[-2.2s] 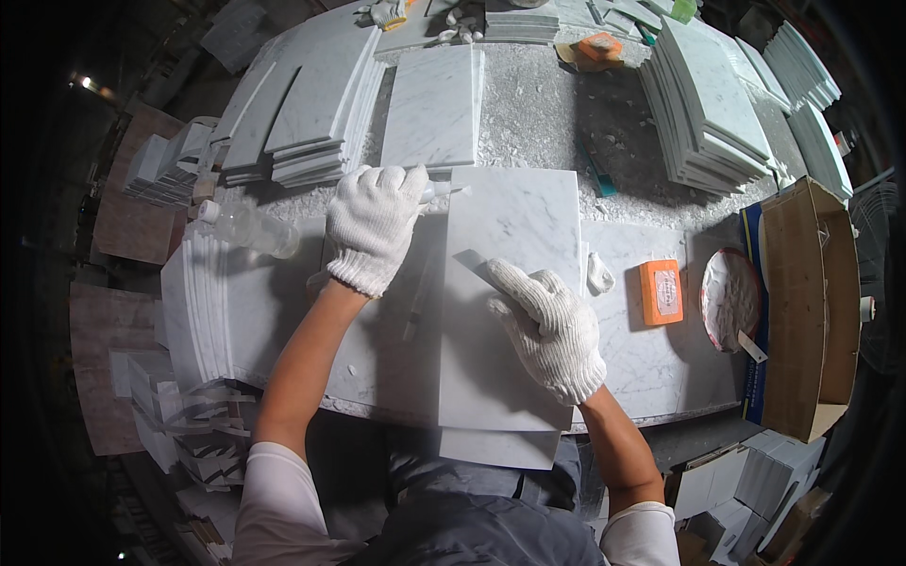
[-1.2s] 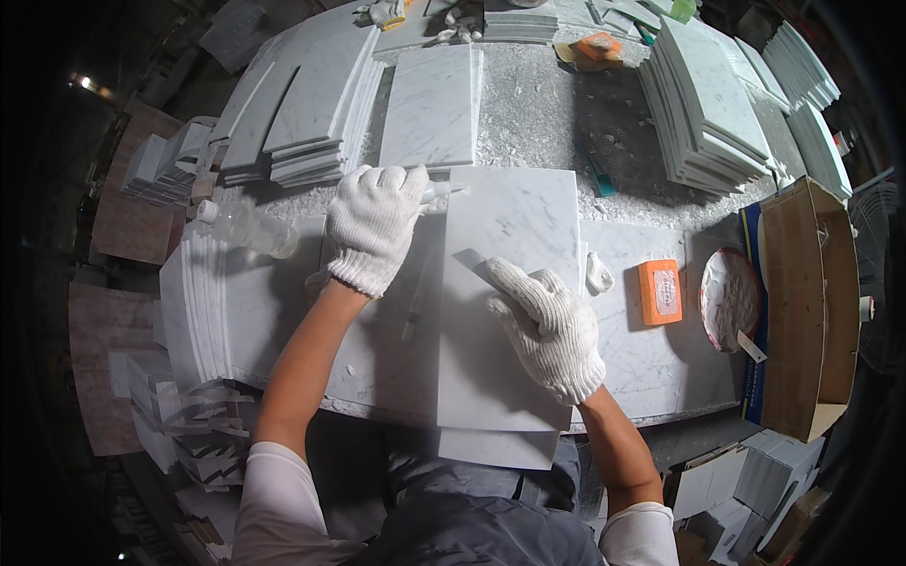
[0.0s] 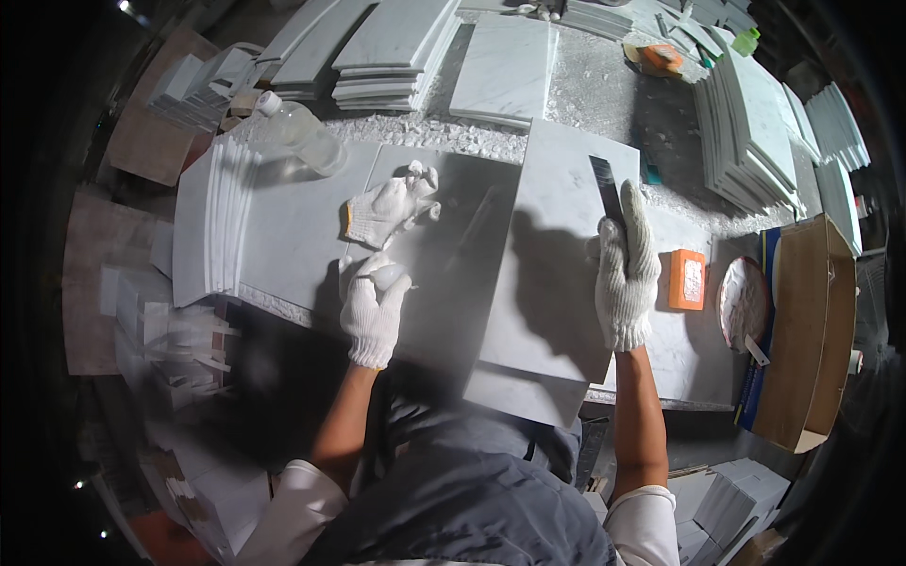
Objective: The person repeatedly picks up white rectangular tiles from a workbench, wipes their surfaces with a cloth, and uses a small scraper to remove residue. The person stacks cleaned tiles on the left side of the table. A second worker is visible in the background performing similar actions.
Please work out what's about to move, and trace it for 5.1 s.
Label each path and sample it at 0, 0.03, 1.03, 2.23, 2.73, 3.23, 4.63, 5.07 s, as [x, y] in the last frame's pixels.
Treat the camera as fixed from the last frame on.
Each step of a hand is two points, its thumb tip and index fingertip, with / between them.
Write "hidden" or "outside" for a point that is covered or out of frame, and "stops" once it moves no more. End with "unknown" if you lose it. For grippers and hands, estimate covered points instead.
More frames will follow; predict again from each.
flat metal scraper blade: [606, 185] [606, 184] [699, 278] [729, 316] [637, 186] [575, 145] [610, 201] [641, 210]
left hand: [405, 281]/[383, 260] [404, 281]/[381, 259] [445, 352]/[416, 304] [528, 378]/[519, 333] [549, 336]/[547, 309] [543, 334]/[544, 309] [569, 163]/[559, 119] [574, 177]/[564, 127]
right hand: [609, 226]/[626, 186] [610, 227]/[627, 186] [697, 308]/[697, 289] [733, 327]/[738, 319] [659, 206]/[651, 195] [590, 157]/[592, 145] [617, 240]/[615, 214] [637, 244]/[640, 228]

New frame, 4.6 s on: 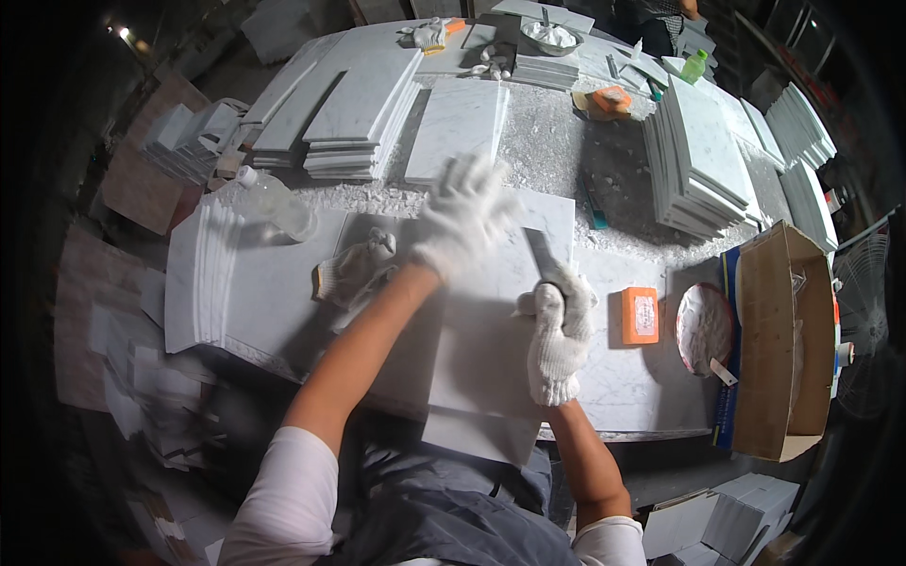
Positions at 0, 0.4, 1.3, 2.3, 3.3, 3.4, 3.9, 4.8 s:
flat metal scraper blade: [541, 253] [570, 257] [500, 185] [499, 184] [495, 187] [494, 186] [492, 187] [485, 190]
left hand: [511, 220]/[500, 179] [513, 234]/[504, 187] [493, 324]/[479, 280] stops
right hand: [548, 288]/[549, 264] [567, 289]/[571, 274] [517, 207]/[513, 187] [525, 202]/[515, 184] [524, 201]/[507, 182] [522, 200]/[506, 182] [525, 200]/[504, 183] [518, 203]/[499, 187]

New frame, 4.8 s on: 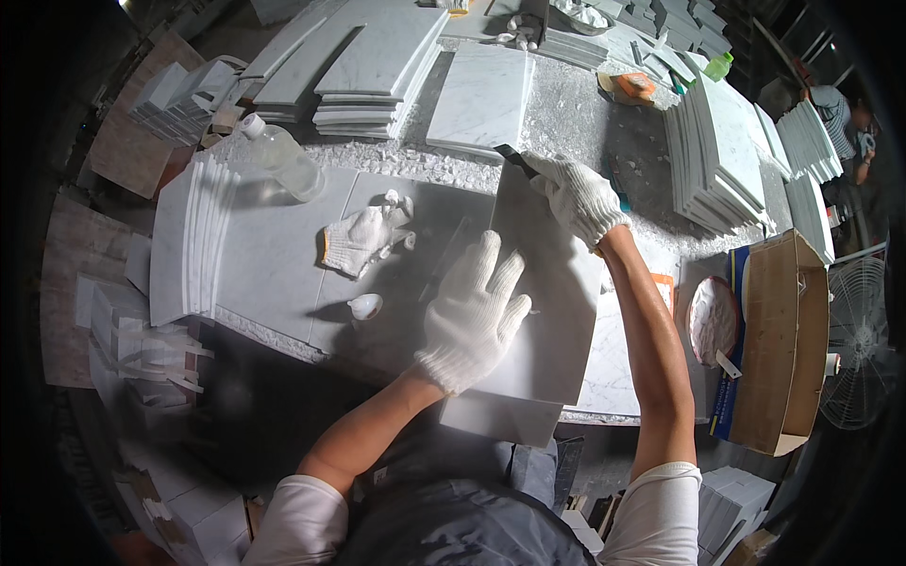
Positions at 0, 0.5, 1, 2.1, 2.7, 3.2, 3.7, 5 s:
flat metal scraper blade: [515, 160] [508, 178] [526, 162] [612, 280] [600, 279] [605, 278] [544, 178] [552, 262]
left hand: [519, 302]/[514, 260] [522, 301]/[515, 256] [519, 300]/[514, 258] [559, 273]/[559, 221] [519, 129]/[504, 106] [530, 294]/[529, 237] [512, 362]/[519, 323] [519, 370]/[518, 325]
right hand: [550, 177]/[530, 158] [545, 193]/[521, 172] [558, 181]/[540, 161] [596, 327]/[613, 295] [583, 328]/[606, 291] [586, 324]/[607, 289] [559, 203]/[560, 180] [578, 293]/[576, 257]

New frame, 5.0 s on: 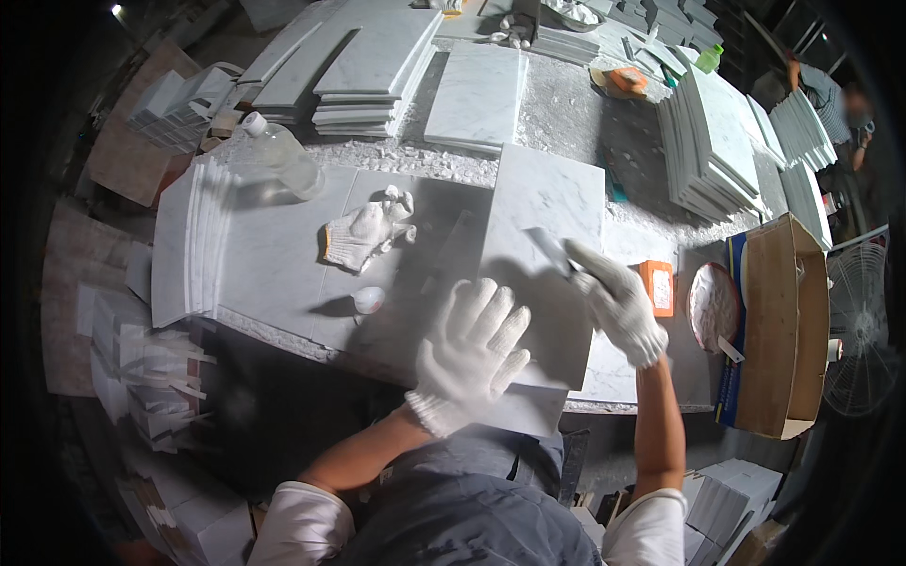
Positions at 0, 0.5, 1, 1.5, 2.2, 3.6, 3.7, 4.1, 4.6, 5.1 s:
flat metal scraper blade: [551, 250] [653, 378] [638, 348] [539, 397] [514, 395] [547, 409] [586, 394] [673, 351] [719, 333] [710, 338]
left hand: [522, 357]/[520, 313] [559, 218]/[545, 163] [551, 464]/[556, 418] [520, 403]/[520, 386] [462, 377]/[462, 379] [528, 428]/[528, 411] [530, 429]/[529, 414] [531, 428]/[518, 429] [500, 383]/[497, 369] [500, 364]/[507, 348]
right hand: [578, 280]/[574, 245] [624, 388]/[618, 381] [616, 380]/[609, 360] [527, 420]/[534, 372] [513, 428]/[512, 406] [549, 428]/[547, 420] [582, 416]/[578, 411] [666, 381]/[680, 360] [724, 349]/[730, 341] [703, 344]/[709, 339]

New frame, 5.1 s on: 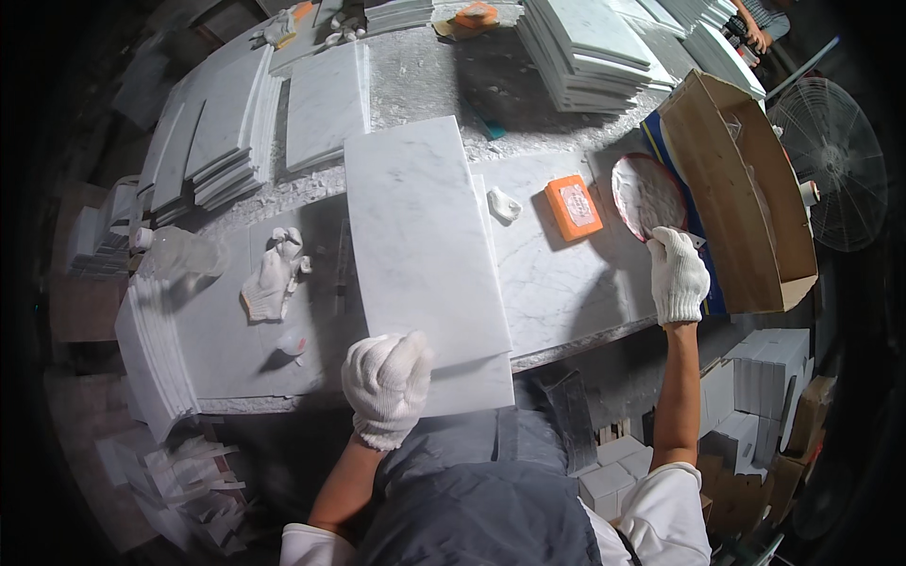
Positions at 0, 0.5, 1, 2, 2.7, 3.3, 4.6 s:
small crumpled white cloth: [504, 205] [504, 205] [504, 205] [506, 201] [476, 133] [364, 134] [471, 95]
left hand: [425, 353]/[418, 337] [428, 351]/[423, 337] [429, 345]/[427, 334] [456, 314]/[448, 284] [454, 315]/[448, 284] [456, 313]/[448, 281] [471, 330]/[473, 278]
right hand: [654, 242]/[658, 235] [656, 241]/[676, 220] [516, 241]/[519, 212] [507, 211]/[509, 196] [500, 139]/[498, 131] [376, 140]/[374, 128] [486, 120]/[483, 96]

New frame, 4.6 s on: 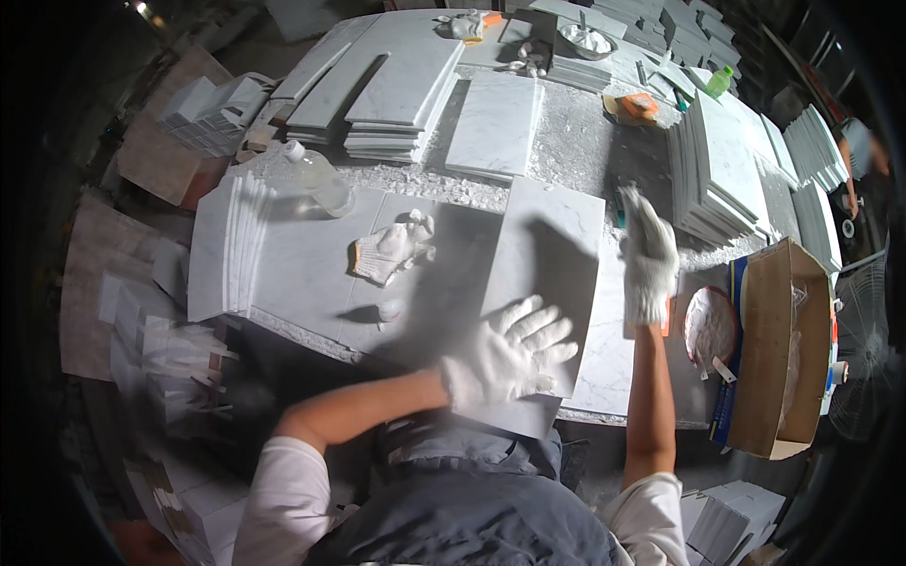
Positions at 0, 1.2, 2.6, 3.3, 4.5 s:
white marble tile: [544, 283] [544, 283] [427, 212] [276, 81] [317, 55]
small crumpled white cloth: [627, 194] [607, 314] hidden hidden hidden
left hand: [541, 369]/[562, 330] [463, 312]/[459, 289] [367, 236]/[368, 220] [260, 90]/[259, 96] [297, 92]/[291, 92]
right hand: [629, 218]/[634, 198] [581, 372]/[591, 346] [558, 339]/[574, 304] [505, 326]/[513, 290] [516, 342]/[522, 312]

